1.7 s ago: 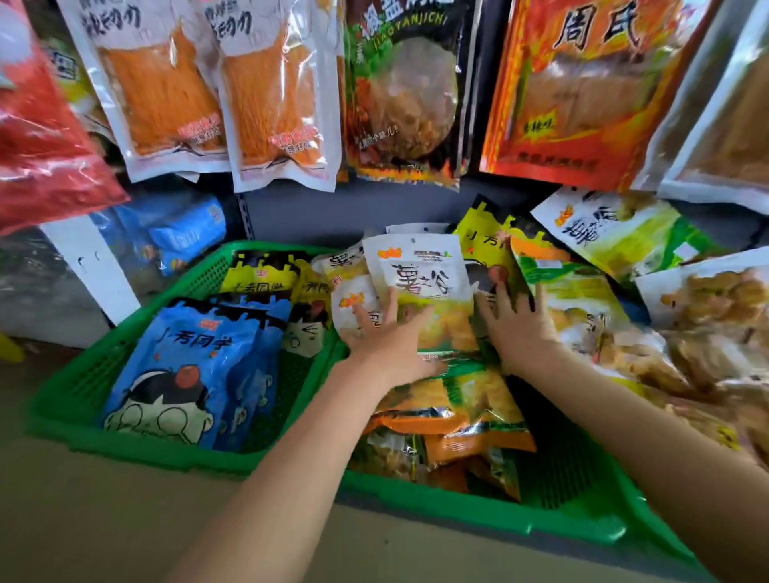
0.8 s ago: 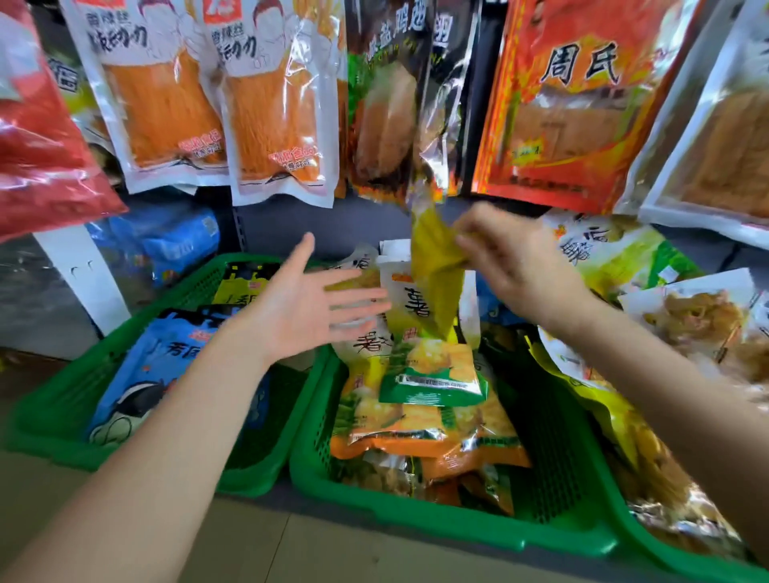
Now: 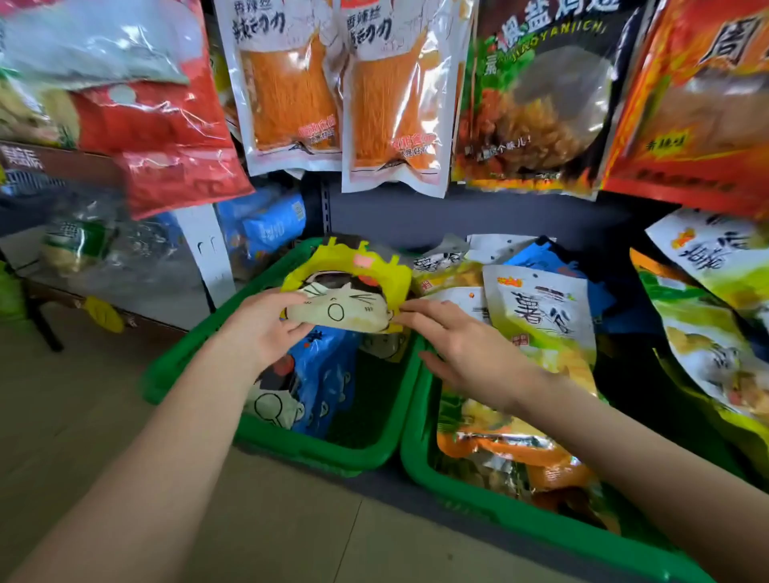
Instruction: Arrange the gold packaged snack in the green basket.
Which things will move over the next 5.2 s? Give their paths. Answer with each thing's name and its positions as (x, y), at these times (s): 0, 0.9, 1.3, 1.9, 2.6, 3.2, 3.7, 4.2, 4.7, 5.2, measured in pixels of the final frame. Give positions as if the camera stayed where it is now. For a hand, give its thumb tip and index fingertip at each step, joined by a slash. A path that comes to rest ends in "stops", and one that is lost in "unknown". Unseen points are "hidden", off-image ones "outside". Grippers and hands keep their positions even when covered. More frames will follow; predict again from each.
yellow cartoon snack packet: (348, 288) (366, 341) (366, 341) (366, 341) (366, 341) (366, 341) (364, 339) (364, 335) (368, 324) (368, 324)
stack of blue cartoon snack packets: (294, 379) (257, 356) (267, 361) (268, 375) (265, 369) (272, 357) (266, 357) (278, 368) stops
blue cartoon snack packet: (553, 267) (553, 267) (553, 267) (553, 267) (553, 267) (553, 267) (553, 267) (553, 267) (553, 267) (532, 280)
green-edged potato chip bag: (543, 331) (543, 331) (543, 331) (543, 331) (543, 331) (543, 331) (543, 331) (543, 331) (589, 429) (603, 449)
orange-edged potato chip bag: (481, 385) (481, 385) (481, 385) (481, 385) (481, 385) (481, 385) (481, 385) (481, 385) (487, 380) (496, 404)
left hand: (310, 299)/(306, 295) (343, 350)/(349, 313) (348, 351)/(326, 303) (320, 384)/(307, 313) (299, 390)/(276, 320) (309, 378)/(291, 308) (311, 388)/(306, 318) (353, 335)/(344, 279) (508, 313)/(496, 277) (511, 343)/(504, 320)
right hand: (423, 352)/(399, 322) (489, 325)/(464, 330) (526, 341)/(507, 340) (411, 333)/(395, 334) (302, 320)/(323, 302) (321, 257)/(328, 230) (339, 369)/(332, 307) (397, 328)/(388, 290) (528, 323)/(550, 334) (533, 289)/(570, 266)

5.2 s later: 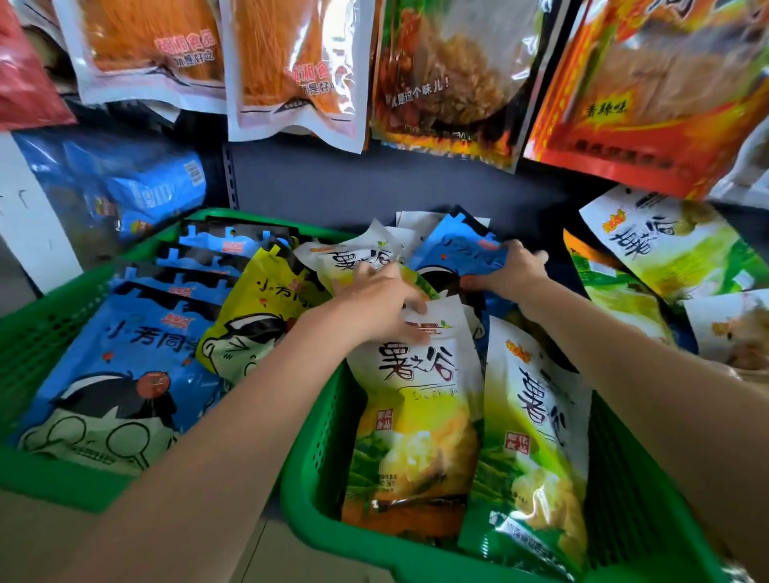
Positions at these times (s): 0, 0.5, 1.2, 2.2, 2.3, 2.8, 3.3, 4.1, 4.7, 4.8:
blue cartoon snack packet: (463, 264) (585, 215) (230, 321) (260, 284) stops
blue cartoon snack packet: hidden (512, 277) (512, 277) (495, 272) (497, 265) (375, 284) (225, 334) (205, 372) stops
green-edged potato chip bag: (531, 445) (531, 445) (531, 445) (531, 445) (531, 445) (531, 445) (531, 445) (540, 407) (447, 363) (437, 355)
orange-edged potato chip bag: (415, 409) (421, 406) (413, 416) (420, 426) (418, 422) (420, 443) (420, 443) (415, 403) (422, 489) (422, 489)
left hand: (433, 336)/(428, 309) (452, 323)/(436, 263) (202, 270)/(206, 224) (437, 348)/(448, 314) (440, 348)/(447, 316) (288, 190)/(341, 234) (183, 330)/(197, 302) (413, 325)/(420, 287) (427, 335)/(433, 249) (409, 324)/(476, 294)
right hand: (462, 274)/(501, 249) (601, 184)/(607, 173) (346, 235)/(362, 208) (498, 294)/(501, 275) (517, 272)/(513, 262) (423, 343)/(390, 338) (352, 313)/(310, 303) (523, 300)/(547, 299) (533, 250)/(520, 230) (540, 317)/(528, 309)

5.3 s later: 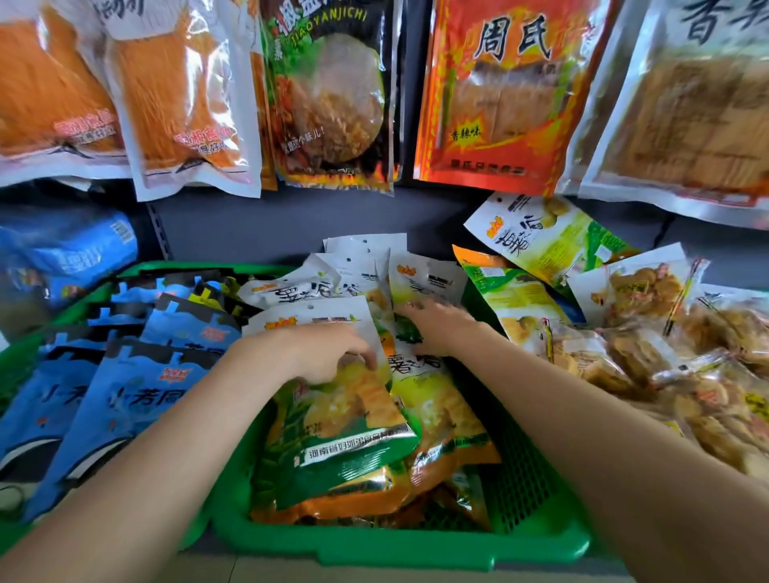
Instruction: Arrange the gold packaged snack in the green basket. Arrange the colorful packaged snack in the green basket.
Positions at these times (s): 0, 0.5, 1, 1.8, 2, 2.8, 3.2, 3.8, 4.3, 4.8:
green-edged potato chip bag: (336, 403) (380, 420) (338, 411) (345, 415) (349, 411) (391, 314) (413, 263) (444, 331) stops
orange-edged potato chip bag: (330, 487) (330, 487) (278, 352) (308, 383) (298, 405) (376, 354) (404, 258) (396, 264) stops
orange-edged potato chip bag: (439, 415) (463, 429) (430, 408) (432, 456) stops
clear bag of golden snacks: hidden hidden hidden hidden hidden (329, 417) (329, 417) (314, 370) (445, 292) (592, 362)
clear bag of golden snacks: hidden hidden hidden hidden hidden (326, 490) (326, 490) (328, 486) (509, 372) (686, 292)
left hand: (317, 356)/(373, 368) (460, 400)/(476, 370) (416, 424)/(421, 408) (343, 360)/(313, 304) (334, 360)/(277, 308) (322, 249)/(301, 244) (373, 370)/(387, 319) (327, 373)/(321, 339) (464, 277)/(440, 283) (585, 378)/(574, 327)
right hand: (417, 345)/(396, 305) (491, 276)/(466, 256) (507, 290)/(480, 270) (439, 310)/(415, 290) (434, 329)/(422, 324) (411, 293)/(415, 267) (445, 250)/(453, 223) (348, 494)/(343, 433) (513, 401)/(498, 353) (696, 302)/(705, 260)

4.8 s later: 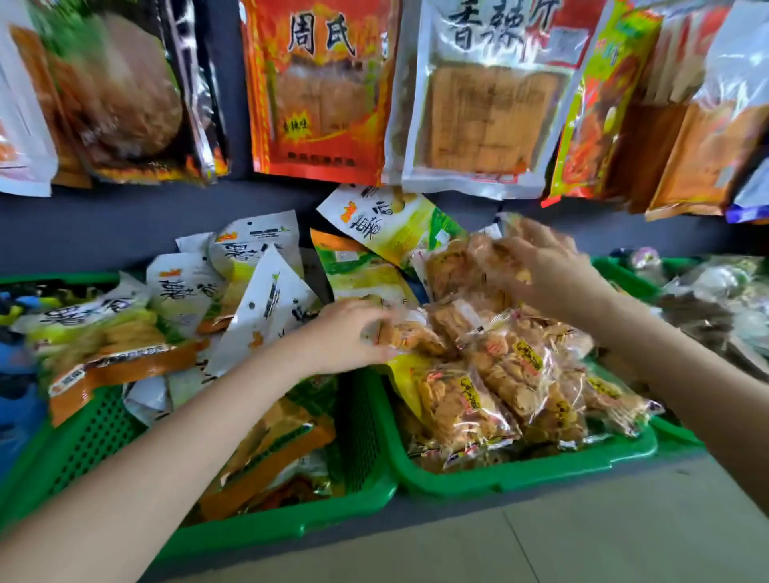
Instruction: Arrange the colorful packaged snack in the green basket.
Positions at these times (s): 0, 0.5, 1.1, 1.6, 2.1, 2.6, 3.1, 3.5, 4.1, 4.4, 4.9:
green-edged potato chip bag: (264, 313) (264, 313) hidden hidden hidden (271, 378) (232, 392) stops
clear bag of golden snacks: (408, 333) (406, 331) (390, 328) (368, 341) stops
clear bag of golden snacks: (487, 264) (480, 269) (475, 276) (475, 276) (475, 276) (475, 276) (475, 276) (475, 276) (475, 276) (475, 276) hidden
yellow cartoon snack packet: (408, 379) (400, 371) (284, 352) (160, 455) stops
orange-edged potato chip bag: (361, 274) (360, 285) (268, 266) (202, 380) (206, 405) (154, 419) (238, 345) (156, 413) (217, 357) (287, 294) (208, 269)
orange-edged potato chip bag: (111, 343) (111, 343) (111, 343) (111, 343) (111, 343) (111, 343) (111, 343) (111, 343) (87, 302) (110, 287) (141, 285)
left hand: (401, 348)/(401, 305) (350, 341)/(367, 333) (200, 295)/(220, 287) (90, 406)/(155, 416) (272, 403)/(272, 321) (213, 339)/(200, 322) (184, 370)/(187, 382) (89, 343)/(117, 323) (85, 330)/(49, 298) (63, 322)/(44, 287) (95, 314)/(91, 278)
right hand: (486, 273)/(497, 237) (441, 289)/(439, 266) (404, 309)/(388, 286) (254, 365)/(291, 318) (261, 369)/(297, 342) (250, 312)/(263, 292) (284, 278)/(276, 296) (218, 411)/(191, 374) (275, 326)/(248, 317) (339, 277)/(318, 268) (264, 268)/(249, 256)

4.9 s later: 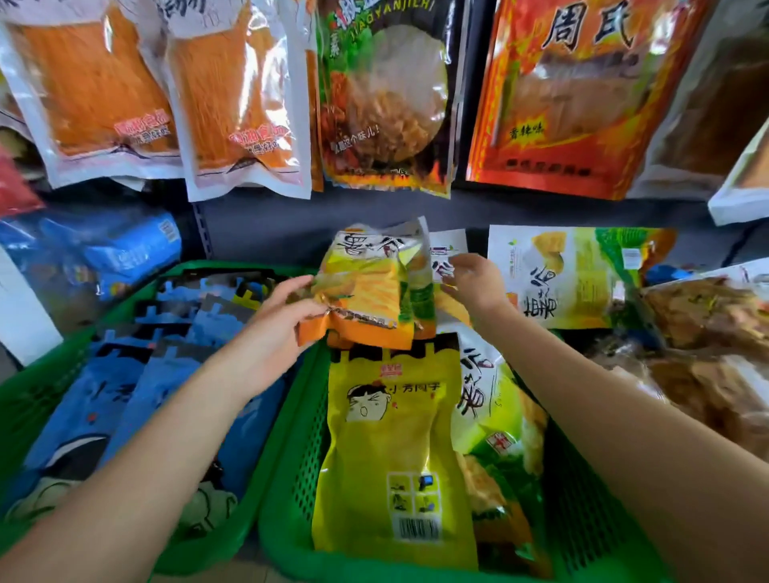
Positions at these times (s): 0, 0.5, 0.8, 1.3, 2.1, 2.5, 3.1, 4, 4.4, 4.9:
green-edged potato chip bag: (493, 415) (493, 415) (493, 415) (493, 415) (493, 415) (475, 417) (571, 300) (405, 418) (400, 423) (396, 424)
orange-edged potato chip bag: (493, 505) (493, 505) (493, 505) (493, 505) (493, 505) (493, 505) (416, 468) hidden hidden hidden
yellow cartoon snack packet: (394, 457) (398, 454) (470, 438) (304, 327) (180, 431) (215, 419) stops
orange-edged potato chip bag: (415, 276) (387, 239) stops
orange-edged potato chip bag: (364, 286) (392, 308) (395, 306) stops
orange-edged potato chip bag: hidden hidden hidden hidden hidden hidden (498, 464) (497, 457) (510, 458) (476, 457)
left hand: (326, 309)/(323, 274) (350, 334)/(342, 287) (373, 373)/(374, 320) (330, 309)/(330, 276) (178, 391)/(181, 331) (448, 393)/(446, 314) (422, 444)/(434, 360) (476, 439)/(476, 369) (507, 368)/(467, 326) (433, 416)/(453, 386)
right hand: (461, 280)/(445, 266) (442, 404)/(458, 378) (498, 345)/(506, 314) (313, 250)/(335, 213) (281, 391)/(252, 384) (479, 382)/(487, 328) (552, 264)/(563, 262) (486, 429)/(494, 377) (487, 485)/(455, 379) (469, 402)/(491, 388)

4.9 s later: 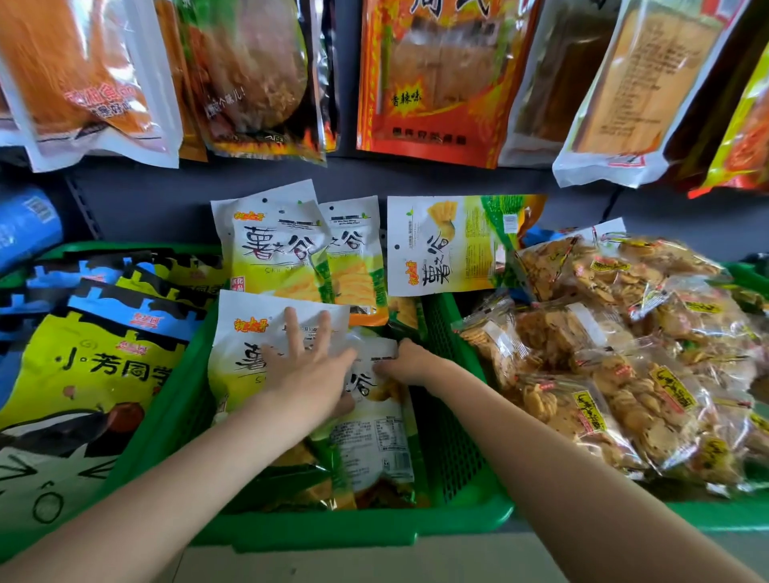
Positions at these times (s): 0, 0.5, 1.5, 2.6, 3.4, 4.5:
orange-edged potato chip bag: (373, 415) (380, 404) (418, 355) (364, 436) (270, 286) (385, 300)
green-edged potato chip bag: hidden hidden (491, 272) (424, 403) (345, 377) (396, 406)
left hand: (329, 381)/(351, 352) (354, 387)/(357, 322) (366, 331)/(370, 310) (321, 409)/(310, 380) (225, 291)/(254, 268) (364, 314)/(348, 242)
right hand: (370, 366)/(395, 352) (414, 374)/(393, 323) (522, 156)/(506, 123) (389, 388)/(388, 339) (309, 332)/(349, 299) (373, 389)/(420, 308)

